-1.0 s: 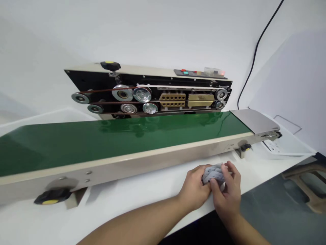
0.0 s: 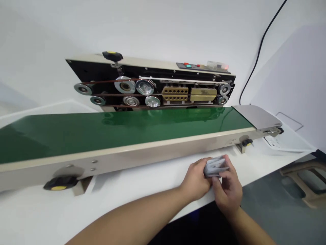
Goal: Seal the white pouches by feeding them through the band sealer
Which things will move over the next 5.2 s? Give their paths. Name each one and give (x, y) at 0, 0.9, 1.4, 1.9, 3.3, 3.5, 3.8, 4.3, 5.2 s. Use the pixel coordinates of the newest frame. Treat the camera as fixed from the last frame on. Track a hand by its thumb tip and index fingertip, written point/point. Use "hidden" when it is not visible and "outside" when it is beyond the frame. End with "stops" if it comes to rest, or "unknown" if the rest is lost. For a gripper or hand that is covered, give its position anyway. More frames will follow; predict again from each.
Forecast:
stack of white pouches: (215, 167) (212, 166) (210, 165) (210, 164) (207, 168) stops
white pouch: hidden hidden hidden hidden hidden (248, 225) (250, 169) (237, 164) (229, 163)
left hand: (213, 178)/(216, 161) (211, 162)/(212, 156) (214, 161)/(217, 155) (214, 165)/(214, 159) (210, 169)/(211, 165) stops
right hand: (215, 179)/(218, 176) (219, 165)/(222, 167) (218, 166)/(221, 167) (216, 168)/(218, 168) unknown

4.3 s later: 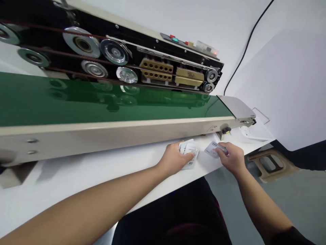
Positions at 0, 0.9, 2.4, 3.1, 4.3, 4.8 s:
white pouch: (215, 150) (209, 149) (225, 88) (212, 86) (188, 82) (188, 82)
right hand: (218, 148)/(217, 145) (207, 149)/(211, 139) (230, 91)/(230, 89) (218, 90)/(217, 90) unknown

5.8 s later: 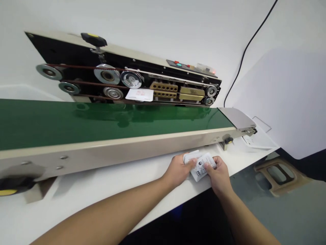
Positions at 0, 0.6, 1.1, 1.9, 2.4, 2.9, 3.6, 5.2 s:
white pouch: (203, 166) (207, 164) (199, 169) (209, 164) (208, 163) (212, 136) (216, 101) (187, 101)
right hand: (205, 162)/(211, 165) (209, 160)/(214, 153) (194, 177)/(197, 157) (212, 161)/(210, 169) (205, 166)/(204, 167) unknown

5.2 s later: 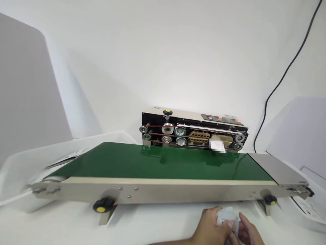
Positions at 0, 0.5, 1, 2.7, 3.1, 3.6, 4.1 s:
stack of white pouches: (228, 220) (229, 223) (229, 225) (226, 220) (229, 225) stops
white pouch: hidden hidden (254, 233) hidden (260, 156) (248, 147) (239, 147)
left hand: (232, 225)/(230, 225) (231, 227)/(228, 227) (234, 220)/(229, 224) (233, 215)/(227, 222) (234, 216)/(228, 224) (232, 221)/(227, 225) (235, 220)/(230, 226)

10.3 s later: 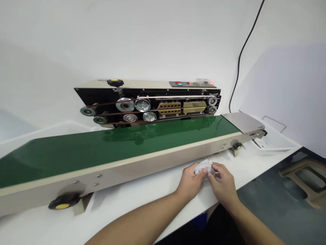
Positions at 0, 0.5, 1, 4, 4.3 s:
left hand: (207, 168)/(207, 171) (208, 168)/(207, 171) (208, 168)/(207, 176) (204, 168)/(202, 176) (204, 167)/(203, 176)
right hand: (210, 172)/(210, 165) (205, 180)/(204, 176) (211, 174)/(206, 172) (214, 107)/(215, 104) (211, 109)/(214, 105)

